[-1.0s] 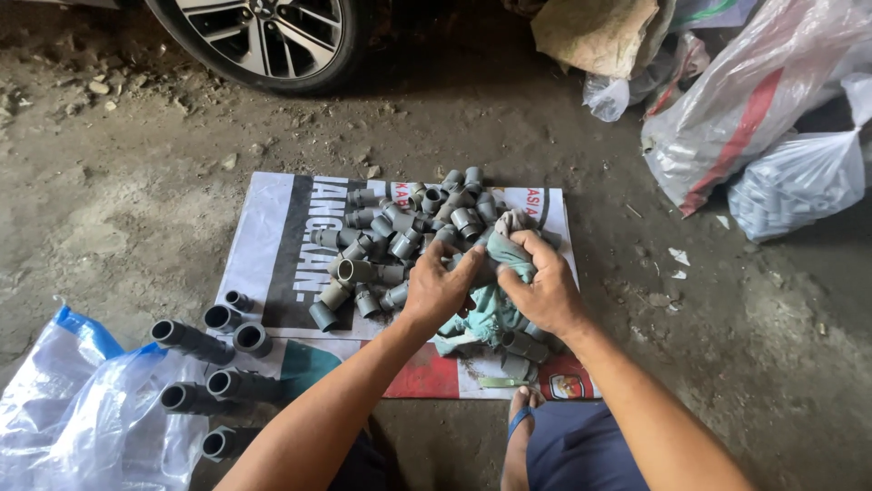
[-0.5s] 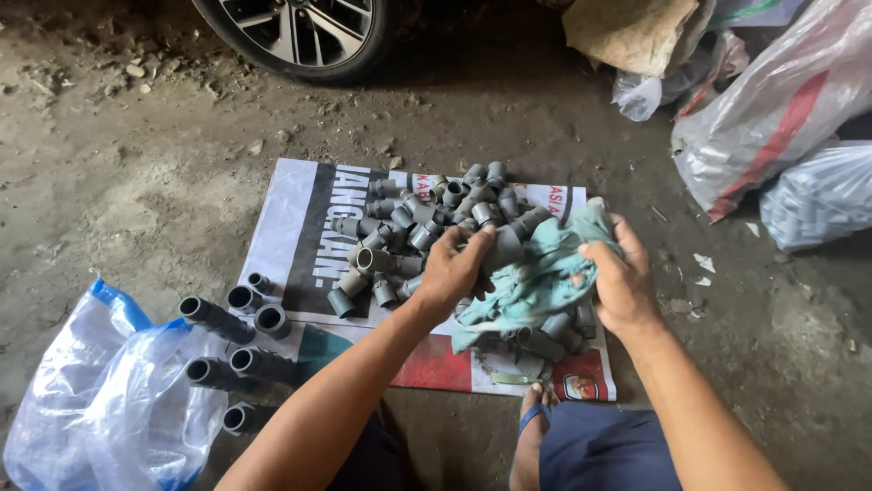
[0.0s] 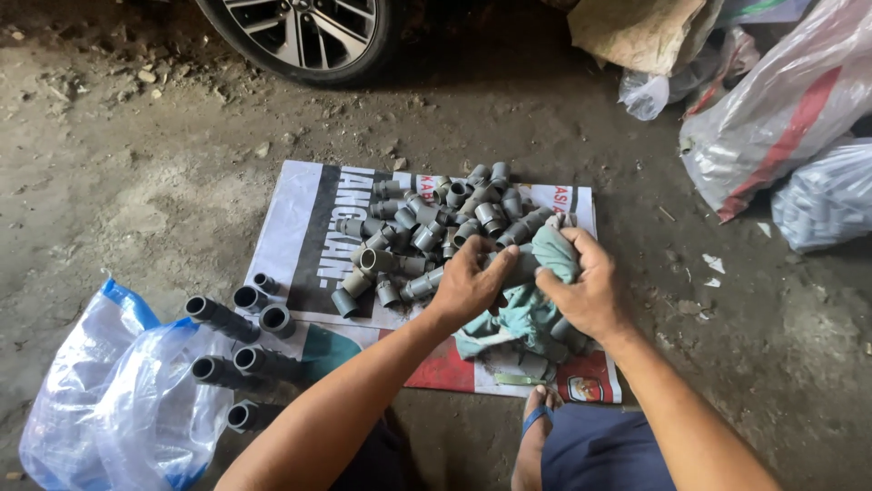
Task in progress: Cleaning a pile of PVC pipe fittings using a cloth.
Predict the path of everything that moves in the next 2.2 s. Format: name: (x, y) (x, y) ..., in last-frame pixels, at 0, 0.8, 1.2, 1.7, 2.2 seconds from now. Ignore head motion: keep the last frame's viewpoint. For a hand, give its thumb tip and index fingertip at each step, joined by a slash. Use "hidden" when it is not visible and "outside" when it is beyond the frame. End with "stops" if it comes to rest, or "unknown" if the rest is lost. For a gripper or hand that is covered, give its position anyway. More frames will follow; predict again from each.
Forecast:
teal cleaning cloth: (525, 297) (522, 301) (519, 301) (548, 289) (525, 306)
left hand: (517, 246)/(502, 253) (508, 254)/(492, 257) (506, 254)/(489, 258) (520, 287)/(496, 247) (536, 288)/(509, 290)
right hand: (535, 270)/(545, 241) (535, 279)/(537, 255) (527, 280)/(532, 254) (583, 242)/(587, 229) (537, 258)/(555, 240)

